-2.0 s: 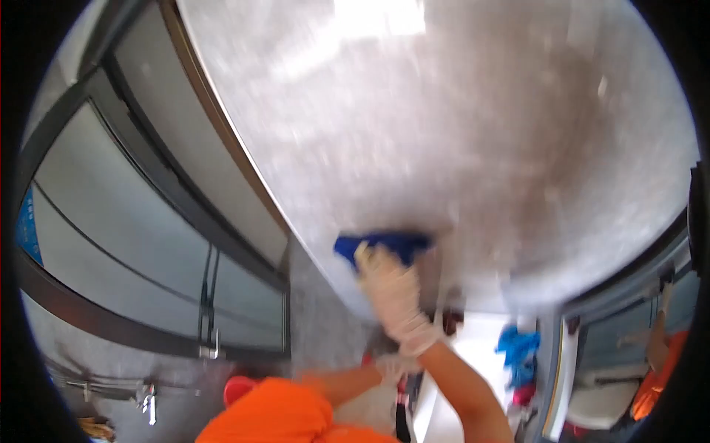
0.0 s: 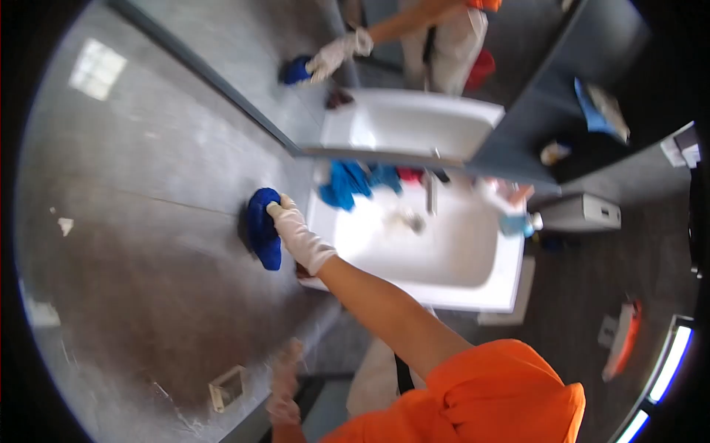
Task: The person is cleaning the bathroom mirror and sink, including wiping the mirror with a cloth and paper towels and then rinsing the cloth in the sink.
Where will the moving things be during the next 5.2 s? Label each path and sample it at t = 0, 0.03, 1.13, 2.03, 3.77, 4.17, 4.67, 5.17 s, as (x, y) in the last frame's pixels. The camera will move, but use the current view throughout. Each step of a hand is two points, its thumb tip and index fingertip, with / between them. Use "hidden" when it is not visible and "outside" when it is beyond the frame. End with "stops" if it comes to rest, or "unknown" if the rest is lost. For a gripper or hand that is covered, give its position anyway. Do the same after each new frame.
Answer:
dark blue cloth: (263, 228) (278, 235) (434, 222) (426, 262) (446, 236) (441, 226) (430, 233) (417, 243)
left hand: (297, 350)/(297, 348) (287, 346)/(285, 344) (258, 334)/(243, 327) (277, 329)/(256, 328) (434, 247)/(436, 237) (438, 217)/(446, 215) (430, 213)/(439, 218) (417, 218)/(411, 213)
right hand: (274, 193)/(274, 186) (291, 212)/(288, 208) (432, 209)/(433, 208) (435, 267)/(437, 263) (462, 218)/(460, 216) (462, 215)/(448, 219) (433, 214)/(434, 210) (432, 233)/(434, 222)

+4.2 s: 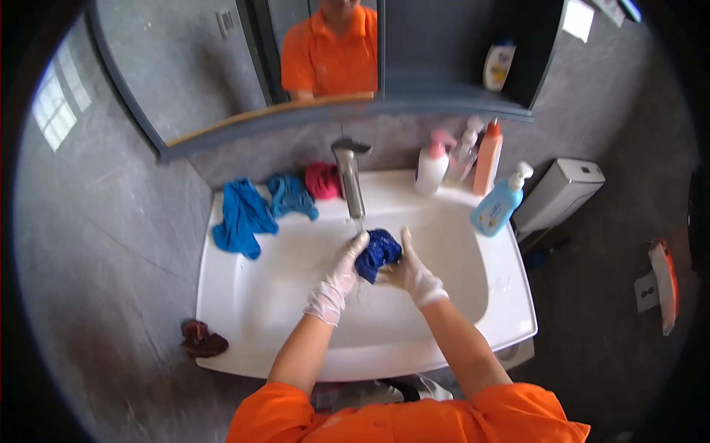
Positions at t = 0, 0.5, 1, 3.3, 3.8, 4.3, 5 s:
dark blue cloth: (377, 254) (367, 272) (342, 292) stops
bright blue cloth: (243, 217) (243, 217) (243, 217) hidden outside (198, 131) (106, 21)
left hand: (366, 238)/(379, 237) (360, 248)/(374, 251) (340, 256)/(333, 254) (260, 340)/(263, 336) (255, 329)/(258, 325) (252, 319)/(259, 314) (254, 340)/(257, 338)
right hand: (404, 232)/(389, 252) (362, 244)/(364, 241) (368, 271)/(368, 257) unknown

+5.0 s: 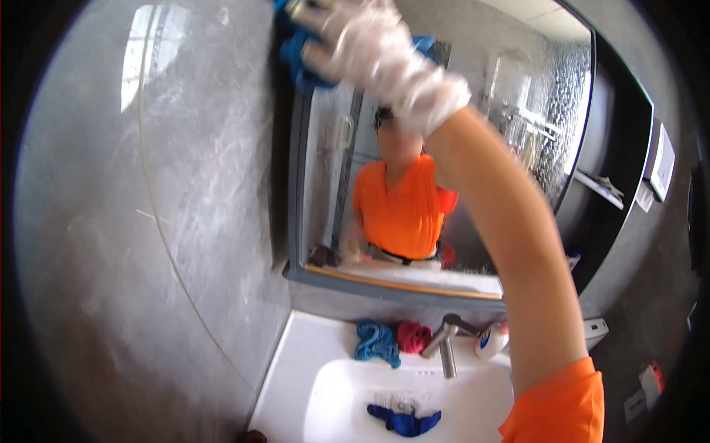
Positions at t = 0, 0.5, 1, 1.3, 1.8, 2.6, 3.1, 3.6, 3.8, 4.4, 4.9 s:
bright blue cloth: (305, 50) (348, 250) (513, 286) (467, 287) (559, 302) (422, 416) stops
white embossed paper towel: hidden hidden hidden hidden hidden (639, 191) (633, 245) (529, 189) (530, 195) (576, 66) (535, 71)
left hand: outside outside outside outside outside outside/(357, 438) outside outside outside outside outside/(324, 432)
right hand: (312, 44)/outside (429, 260)/(395, 258) (525, 301)/(525, 290) (488, 314)/(484, 304) (571, 318)/(573, 306) (652, 211)/(635, 207) (636, 270)/(632, 265) (504, 243)/(505, 222) (501, 225)/(504, 178) (554, 38)/(567, 11) (519, 49)/(535, 18)

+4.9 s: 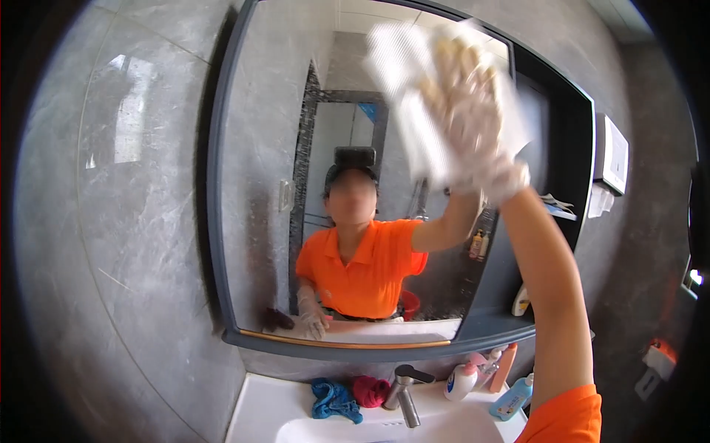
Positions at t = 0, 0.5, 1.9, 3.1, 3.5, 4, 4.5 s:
white embossed paper towel: (442, 102) (313, 273) (481, 97) (275, 383) (372, 423) (395, 312) (387, 308)
left hand: outside outside outside outside (316, 422)/(307, 399) (364, 305)/(368, 301) (372, 329)/(371, 296)
right hand: (426, 83)/(440, 45) (382, 228)/(351, 225) (470, 106)/(475, 86) (247, 355)/(244, 362) (347, 423)/(330, 411) (430, 408)/(438, 357) (376, 327)/(400, 277)

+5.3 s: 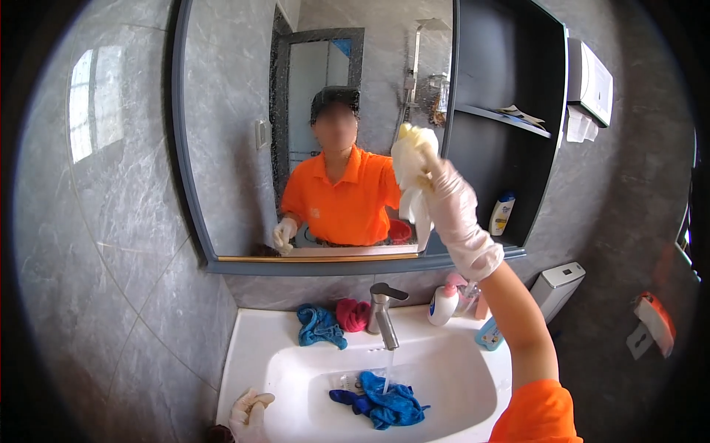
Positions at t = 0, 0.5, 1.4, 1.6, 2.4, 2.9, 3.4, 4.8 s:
white embossed paper towel: (414, 172) (436, 93) (387, 16) outside (230, 221) (413, 339) (475, 376) (644, 332)
left hand: (258, 407)/(260, 396) (265, 415)/(265, 404) (277, 416)/(277, 406) (268, 412)/(271, 406) (272, 419)/(271, 408) (410, 404)/(351, 330) (480, 373)/(475, 360) (645, 331)/(644, 331)
right hand: (424, 170)/(420, 146) (443, 104)/(439, 88) (397, 82)/(399, 70) outside (251, 221)/(250, 214) (433, 327)/(407, 313) (541, 399)/(534, 375) (664, 348)/(664, 350)

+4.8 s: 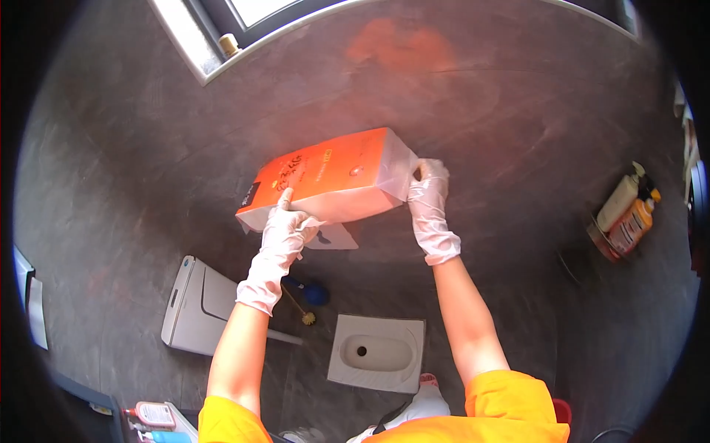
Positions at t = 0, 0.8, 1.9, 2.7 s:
white embossed paper towel: (307, 228) (306, 233) (309, 355) hidden
left hand: (308, 225)/(307, 226) (314, 227)/(314, 230) (312, 340)/(321, 330) unknown
right hand: (408, 171)/(413, 170) (397, 188)/(393, 190) (400, 289)/(398, 278) unknown

